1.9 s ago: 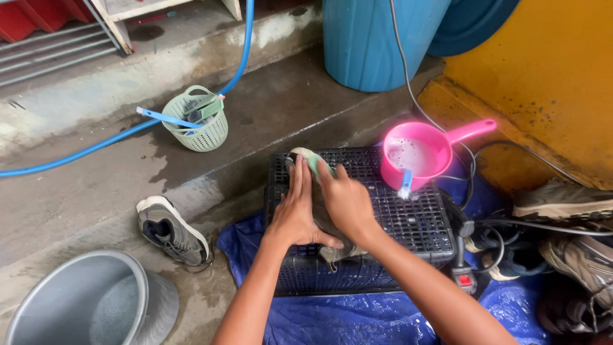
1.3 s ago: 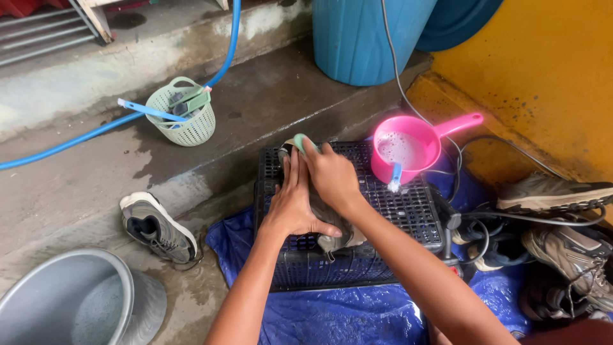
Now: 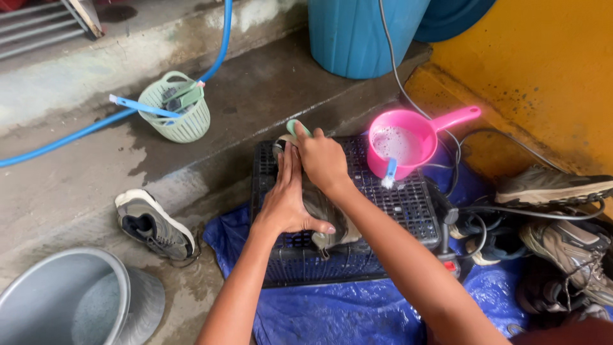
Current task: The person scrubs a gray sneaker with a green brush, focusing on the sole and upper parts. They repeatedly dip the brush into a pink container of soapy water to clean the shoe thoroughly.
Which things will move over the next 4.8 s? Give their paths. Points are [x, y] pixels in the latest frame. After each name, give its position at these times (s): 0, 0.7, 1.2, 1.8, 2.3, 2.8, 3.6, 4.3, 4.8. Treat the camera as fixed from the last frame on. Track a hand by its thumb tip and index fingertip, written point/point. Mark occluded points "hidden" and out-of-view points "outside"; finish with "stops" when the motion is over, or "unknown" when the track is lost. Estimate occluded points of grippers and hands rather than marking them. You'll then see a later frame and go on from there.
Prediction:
green scrub brush: [300, 134] [328, 177] [326, 177] [326, 144] [324, 139] [319, 137] [324, 155] stops
left hand: [336, 238]/[295, 150] [337, 237]/[295, 149] [332, 226]/[298, 151] [343, 231]/[303, 148] [350, 223]/[309, 144] [349, 224]/[305, 144] [344, 230]/[306, 147] stops
right hand: [296, 148]/[296, 125] [334, 191]/[333, 169] [325, 196]/[334, 169] [326, 164]/[333, 137] [320, 150]/[332, 129] [307, 143]/[326, 128] [325, 170]/[330, 146] [323, 166]/[329, 145] [326, 172]/[330, 147]

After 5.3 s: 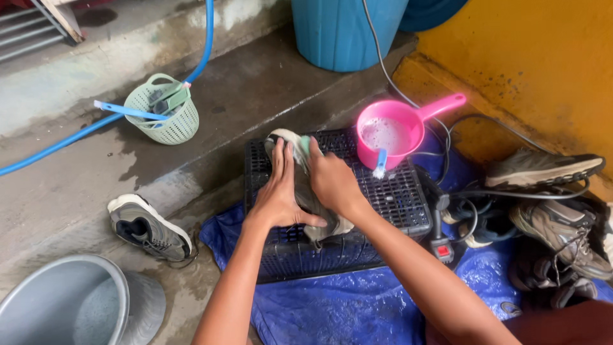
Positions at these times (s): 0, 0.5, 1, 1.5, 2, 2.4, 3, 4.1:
gray sneaker with white sole: [305, 187] [294, 197] [289, 192] [285, 191] [285, 194] [280, 197] stops
green scrub brush: [308, 150] [374, 127] [345, 135] [321, 134] [319, 137] [307, 142] [312, 152] [308, 132]
left hand: [328, 229]/[287, 144] [326, 192]/[260, 149] [301, 196]/[311, 146] [314, 201]/[308, 156] [309, 194]/[312, 166] [305, 190]/[308, 165] [305, 194]/[308, 166] [301, 183]/[310, 157]
right hand: [312, 164]/[313, 140] [374, 130]/[377, 130] [343, 153]/[340, 137] [322, 147]/[321, 132] [322, 145]/[322, 142] [312, 146]/[313, 145] [315, 172]/[314, 152] [311, 139]/[310, 133]

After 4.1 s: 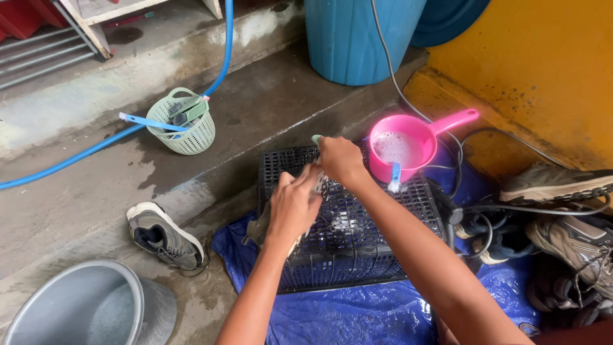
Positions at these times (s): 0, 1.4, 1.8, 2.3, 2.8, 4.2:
green scrub brush: [321, 145] [326, 145] [328, 147] [321, 143] [315, 145] [319, 158]
right hand: [324, 152]/[323, 145] [328, 151]/[328, 145] [329, 157]/[328, 148] [320, 148]/[324, 148] [319, 149]/[320, 149] [321, 168]/[320, 158]

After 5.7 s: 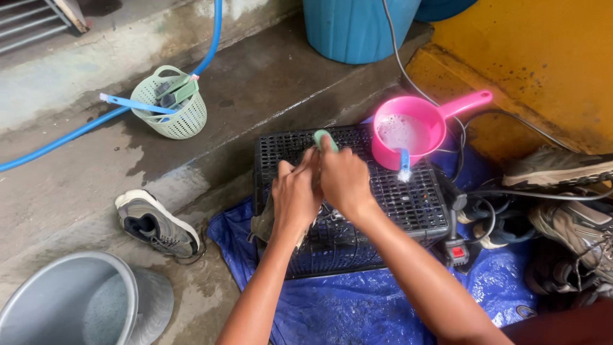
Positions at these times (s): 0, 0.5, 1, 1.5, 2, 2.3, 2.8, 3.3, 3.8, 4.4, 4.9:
green scrub brush: [326, 144] [329, 148] [321, 126] [320, 128] [317, 127] [316, 135] [318, 128] [319, 128] [321, 124] [323, 126] [324, 128]
right hand: [330, 160]/[327, 139] [330, 161]/[330, 145] [323, 125]/[326, 126] [321, 125]/[325, 128] [318, 128]/[323, 129] [315, 146]/[318, 135] [319, 132]/[320, 129] [322, 132]/[323, 130] [322, 128]/[325, 126] [325, 125]/[325, 125] [323, 130]/[326, 129]

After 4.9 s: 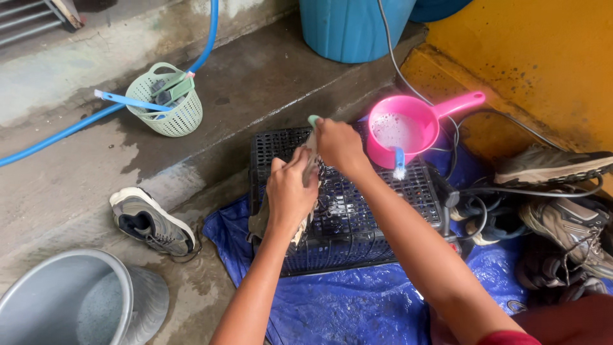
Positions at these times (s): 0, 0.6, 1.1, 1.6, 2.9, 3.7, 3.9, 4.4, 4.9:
gray sneaker with white sole: [292, 190] [292, 192] [290, 189] [292, 190] [296, 191] [320, 193] [321, 197] [321, 202] [315, 199]
green scrub brush: [318, 127] [317, 142] [309, 134] [318, 128] [318, 119] [354, 130] [386, 119] [376, 119] [315, 172]
left hand: [315, 174]/[311, 152] [319, 176]/[316, 150] [318, 175]/[311, 150] [317, 173]/[314, 152] [316, 220]/[310, 146] [300, 208]/[331, 174] [299, 209]/[318, 176] [336, 192]/[305, 196] [324, 215]/[293, 171]
right hand: [317, 128]/[320, 127] [323, 160]/[317, 141] [313, 147]/[312, 137] [323, 140]/[322, 129] [317, 127]/[316, 112] [356, 141]/[358, 119] [377, 130]/[384, 116] [372, 136]/[367, 124] [320, 191]/[317, 168]

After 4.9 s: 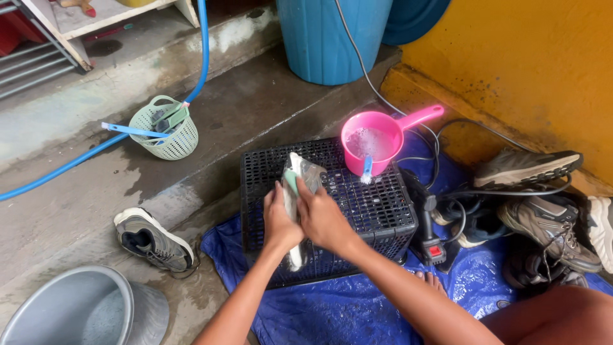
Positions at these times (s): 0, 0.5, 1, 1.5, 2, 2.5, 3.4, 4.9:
green scrub brush: [295, 184] [291, 165] [288, 150] [287, 148] [286, 147] [286, 149] [289, 150] [289, 159]
left hand: [306, 223]/[277, 185] [331, 233]/[279, 164] [325, 234]/[279, 168] [325, 235]/[279, 168] [321, 233]/[278, 167] [321, 233]/[278, 171] [322, 234]/[280, 169] [330, 231]/[285, 164]
right hand: [299, 201]/[298, 180] [278, 173]/[291, 165] [289, 156]/[292, 153] [288, 152]/[290, 146] [287, 150]/[286, 147] [287, 152]/[290, 150] [291, 154]/[293, 146] [285, 172]/[293, 157]

